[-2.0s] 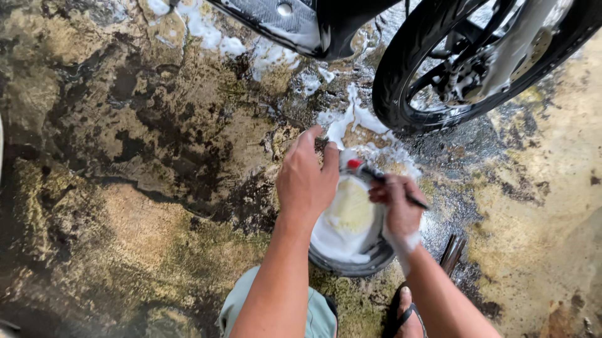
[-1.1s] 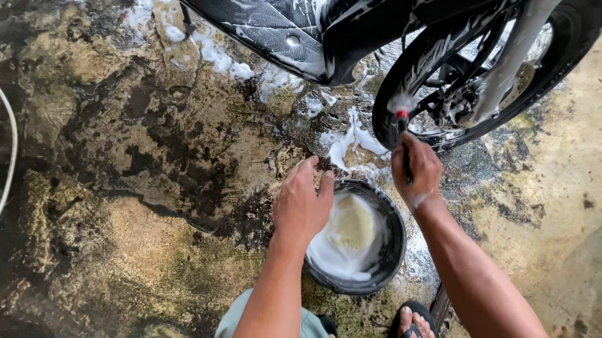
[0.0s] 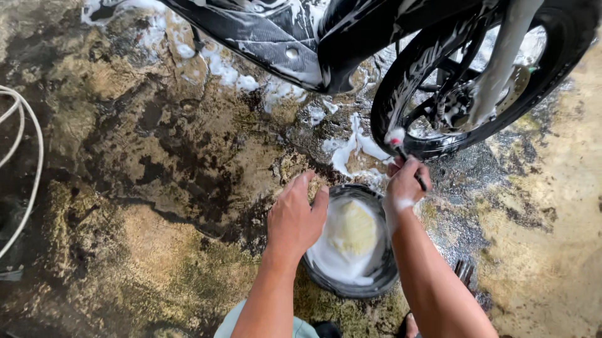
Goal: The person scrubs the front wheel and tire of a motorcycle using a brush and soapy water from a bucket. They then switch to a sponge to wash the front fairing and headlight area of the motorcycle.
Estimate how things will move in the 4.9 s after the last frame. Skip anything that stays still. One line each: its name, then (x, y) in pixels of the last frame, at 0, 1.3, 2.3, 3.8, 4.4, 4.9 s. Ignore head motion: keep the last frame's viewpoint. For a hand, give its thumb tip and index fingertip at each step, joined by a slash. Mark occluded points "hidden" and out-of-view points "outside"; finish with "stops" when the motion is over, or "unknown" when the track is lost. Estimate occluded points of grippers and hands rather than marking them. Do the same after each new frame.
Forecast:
black detailing brush with red collar: (406, 161) (409, 143) (419, 102) (421, 105) (427, 144) (427, 157)
left hand: (324, 188)/(312, 175) (329, 191)/(315, 178) (331, 187)/(318, 176) (336, 189)/(325, 174) (335, 191)/(326, 178) (333, 198)/(323, 184)
right hand: (410, 159)/(405, 161) (410, 156)/(406, 147) (414, 118)/(413, 109) (416, 113)/(420, 99) (437, 144)/(431, 139) (436, 156)/(427, 155)

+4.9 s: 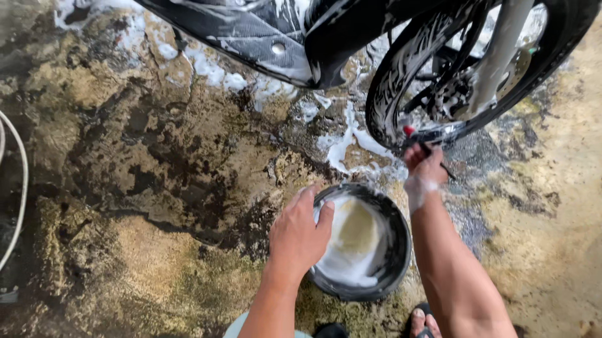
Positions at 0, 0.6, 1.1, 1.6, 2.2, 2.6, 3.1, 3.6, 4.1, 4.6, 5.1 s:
black detailing brush with red collar: (426, 150) (418, 134) (424, 162) (422, 164) (423, 136) (413, 148) (423, 153) (424, 161) (413, 151) (395, 157) (398, 162)
left hand: (330, 205)/(319, 189) (340, 203)/(324, 189) (340, 201)/(325, 187) (345, 206)/(330, 190) (340, 212)/(322, 194) (343, 212)/(326, 196) (339, 213)/(323, 196) (346, 217)/(330, 200) (339, 218)/(324, 200) (336, 214)/(320, 198) (340, 209)/(326, 193)
right hand: (435, 148)/(426, 148) (429, 139)/(422, 136) (426, 159)/(421, 160) (426, 159)/(420, 159) (420, 138)/(421, 129) (410, 151)/(404, 146) (422, 155)/(415, 152) (426, 152)/(420, 153) (415, 148)/(408, 145) (394, 167)/(387, 163) (397, 171)/(389, 168)

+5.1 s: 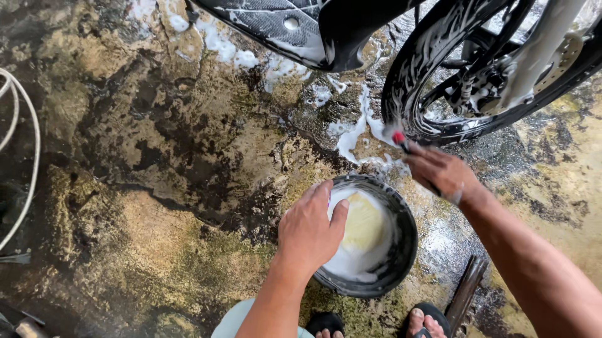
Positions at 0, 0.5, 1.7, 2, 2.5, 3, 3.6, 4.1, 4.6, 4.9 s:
black detailing brush with red collar: (413, 157) (438, 155) (373, 258) (403, 248) (562, 183) (555, 97) (574, 105) (565, 110) (566, 120) (527, 126)
black bucket of soapy water: (358, 236) (358, 236) (364, 235) (396, 227) (440, 225) (455, 228) stops
left hand: (344, 204)/(331, 184) (330, 197)/(318, 179) (320, 225)/(318, 215) (348, 226)/(345, 214) (388, 233)/(387, 227) (399, 223)/(363, 206) (537, 243)/(448, 215) (518, 239)/(448, 211) (544, 239)/(466, 211) (559, 247)/(472, 216)
right hand: (411, 166)/(403, 162) (438, 154)/(431, 151) (361, 262)/(360, 260) (400, 249)/(396, 246) (561, 182)/(549, 174) (545, 95)/(535, 97) (564, 115)/(558, 121) (569, 104)/(544, 113) (559, 125)/(538, 130) (525, 130)/(506, 129)

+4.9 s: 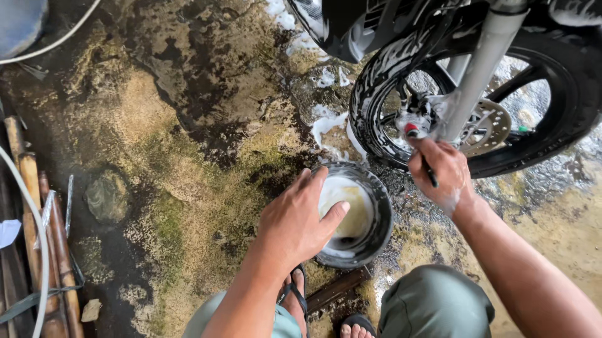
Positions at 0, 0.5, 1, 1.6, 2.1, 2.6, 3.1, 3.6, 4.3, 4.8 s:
black detailing brush with red collar: (421, 153) (431, 175) (458, 177) (345, 197) (412, 176) (407, 187) (427, 194) (413, 184) (431, 186) (442, 183)
black bucket of soapy water: (342, 215) (342, 215) (342, 215) (343, 217) (330, 220) stops
left hand: (344, 197)/(321, 167) (340, 205)/(316, 172) (302, 184)/(284, 158) (293, 226)/(284, 216) (278, 223)/(271, 214) (279, 217)/(271, 207) (282, 217)/(274, 208) (279, 216)/(274, 208) (283, 215)/(278, 215) (284, 218)/(280, 215)
right hand: (417, 154)/(409, 149) (425, 177)/(418, 173) (468, 172)/(453, 164) (340, 199)/(335, 194) (413, 174)/(407, 170) (404, 187)/(400, 187) (424, 192)/(422, 187) (411, 184)/(407, 178) (425, 186)/(422, 179) (437, 182)/(432, 178)

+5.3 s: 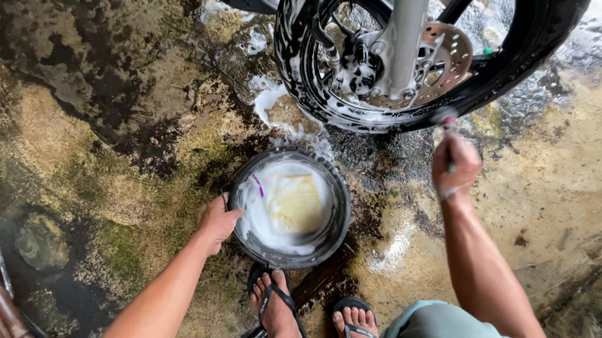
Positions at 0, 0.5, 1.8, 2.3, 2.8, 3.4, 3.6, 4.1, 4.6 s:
black detailing brush with red collar: (449, 140) (436, 140) (366, 151) (341, 147) (345, 149) (360, 151) (400, 156) (475, 144) (477, 139)
black bucket of soapy water: (290, 208) (291, 206) (294, 216) (277, 218) (277, 219) (281, 220) (278, 219) (278, 218) (328, 223)
left hand: (244, 210)/(240, 197) (248, 206)/(239, 194) (247, 218)/(231, 200) (223, 221)/(214, 205) (219, 227)/(217, 210) (223, 227)/(220, 212) (226, 222)/(219, 208) (235, 232)/(234, 212) (280, 224)/(284, 198)
right hand: (446, 144)/(438, 143) (429, 149)/(427, 137) (361, 153)/(355, 148) (340, 150)/(334, 145) (340, 153)/(337, 148) (355, 157)/(351, 150) (397, 158)/(392, 153) (473, 141)/(465, 134) (465, 144)/(461, 135)

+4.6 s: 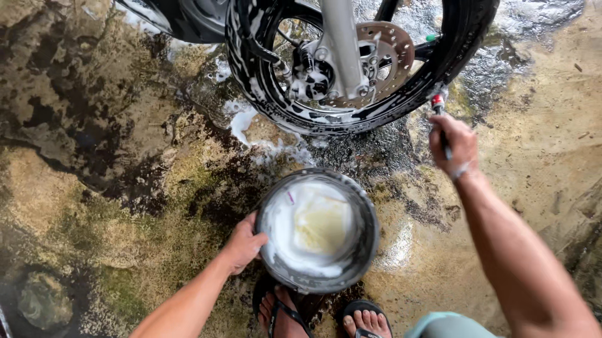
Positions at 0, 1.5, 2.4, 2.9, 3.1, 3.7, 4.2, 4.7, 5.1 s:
black detailing brush with red collar: (442, 125) (482, 215) (489, 196) (478, 62) (485, 59) (408, 119) (437, 76) (453, 67) (452, 75)
black bucket of soapy water: (317, 231) (464, 213) stops
left hand: (270, 240)/(271, 214) (388, 169)/(373, 148) (371, 150)/(352, 118) (357, 160)/(338, 127) (344, 162)/(326, 131) (325, 167)/(309, 132) (333, 167)/(319, 135) (331, 161)/(314, 129) (323, 172)/(306, 131)
right hand: (433, 132)/(427, 124) (475, 212)/(471, 210) (486, 190)/(476, 184) (475, 64)/(474, 51) (478, 57)/(475, 46) (401, 126)/(399, 111) (430, 78)/(424, 69) (448, 61)/(442, 57) (454, 66)/(452, 70)

